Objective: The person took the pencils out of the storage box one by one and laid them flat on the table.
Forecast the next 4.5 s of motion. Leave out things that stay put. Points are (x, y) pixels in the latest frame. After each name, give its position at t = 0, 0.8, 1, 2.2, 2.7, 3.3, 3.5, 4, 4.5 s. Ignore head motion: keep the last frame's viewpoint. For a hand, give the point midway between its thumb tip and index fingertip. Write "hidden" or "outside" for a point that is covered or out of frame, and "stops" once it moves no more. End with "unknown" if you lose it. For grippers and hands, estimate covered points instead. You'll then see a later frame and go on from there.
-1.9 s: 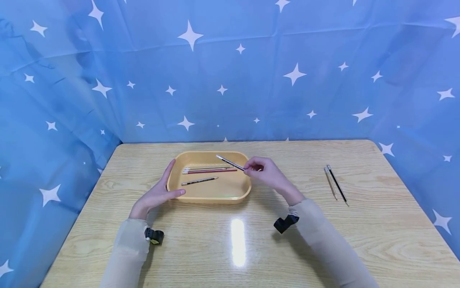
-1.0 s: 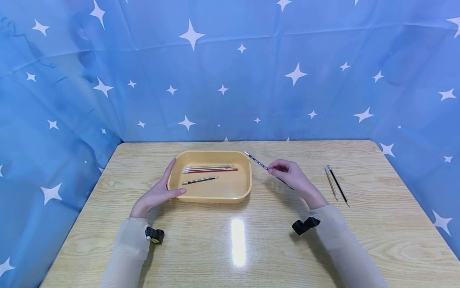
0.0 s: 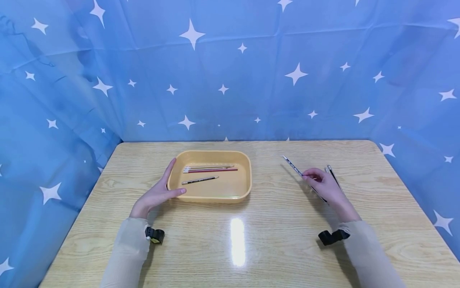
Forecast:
long dark blue pencil: (304, 178) (324, 182) (327, 181) (328, 183) (325, 186) stops
right hand: (309, 176) (329, 179) (333, 178) (336, 181) (333, 178) (311, 176) (301, 176) (276, 171) (253, 167)

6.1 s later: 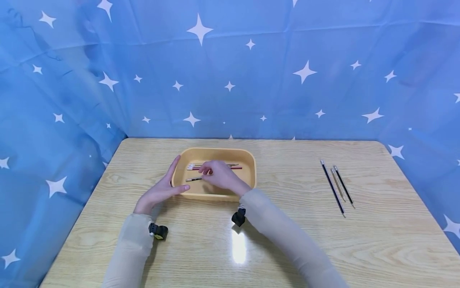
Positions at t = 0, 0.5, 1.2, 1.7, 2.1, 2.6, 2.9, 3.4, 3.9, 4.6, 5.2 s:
short black pencil: (204, 178) (204, 178) (204, 179) (204, 178) (202, 174) (202, 168) (205, 166) (220, 163) (241, 159) (274, 162) (297, 168)
right hand: (206, 176) (205, 178) (207, 179) (206, 178) (204, 176) (205, 171) (209, 167) (224, 164) (246, 160) (277, 160) (303, 166)

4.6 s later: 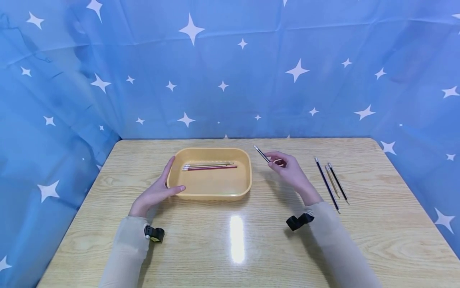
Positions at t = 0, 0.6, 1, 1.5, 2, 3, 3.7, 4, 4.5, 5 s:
short black pencil: (268, 161) (291, 166) (306, 170) (319, 175) (320, 180) stops
right hand: (272, 159) (297, 164) (312, 168) (326, 174) (328, 178) (327, 181) (323, 175) (312, 171) (282, 163) (255, 160)

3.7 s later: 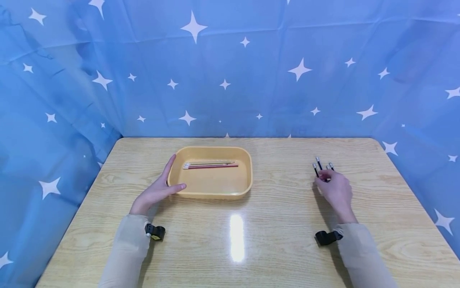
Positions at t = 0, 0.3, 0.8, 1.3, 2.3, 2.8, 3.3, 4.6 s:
red pencil: (211, 167) (211, 167) (211, 167) (211, 167) (211, 167) (211, 167) (211, 167) (213, 181)
right hand: (324, 175) (313, 171) (283, 163) (256, 159) (218, 169) (209, 170) (209, 174) (211, 180)

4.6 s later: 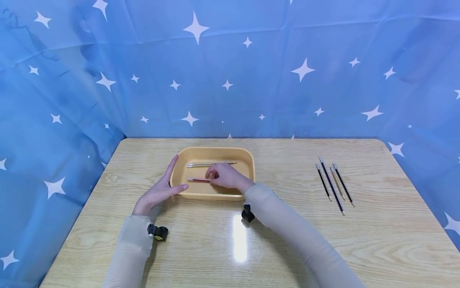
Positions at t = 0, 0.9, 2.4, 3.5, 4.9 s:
red pencil: (215, 182) (210, 171) (241, 162) (279, 172) (314, 180)
right hand: (213, 181) (211, 172) (241, 161) (280, 169) (316, 171)

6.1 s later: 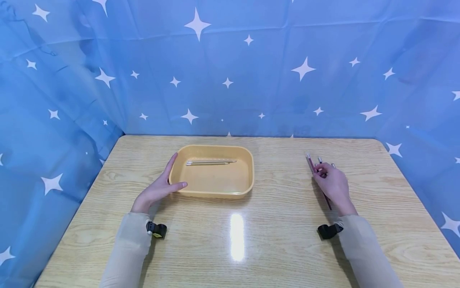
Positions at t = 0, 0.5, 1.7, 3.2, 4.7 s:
right hand: (322, 172) (320, 173) (300, 167) (240, 161) (204, 168)

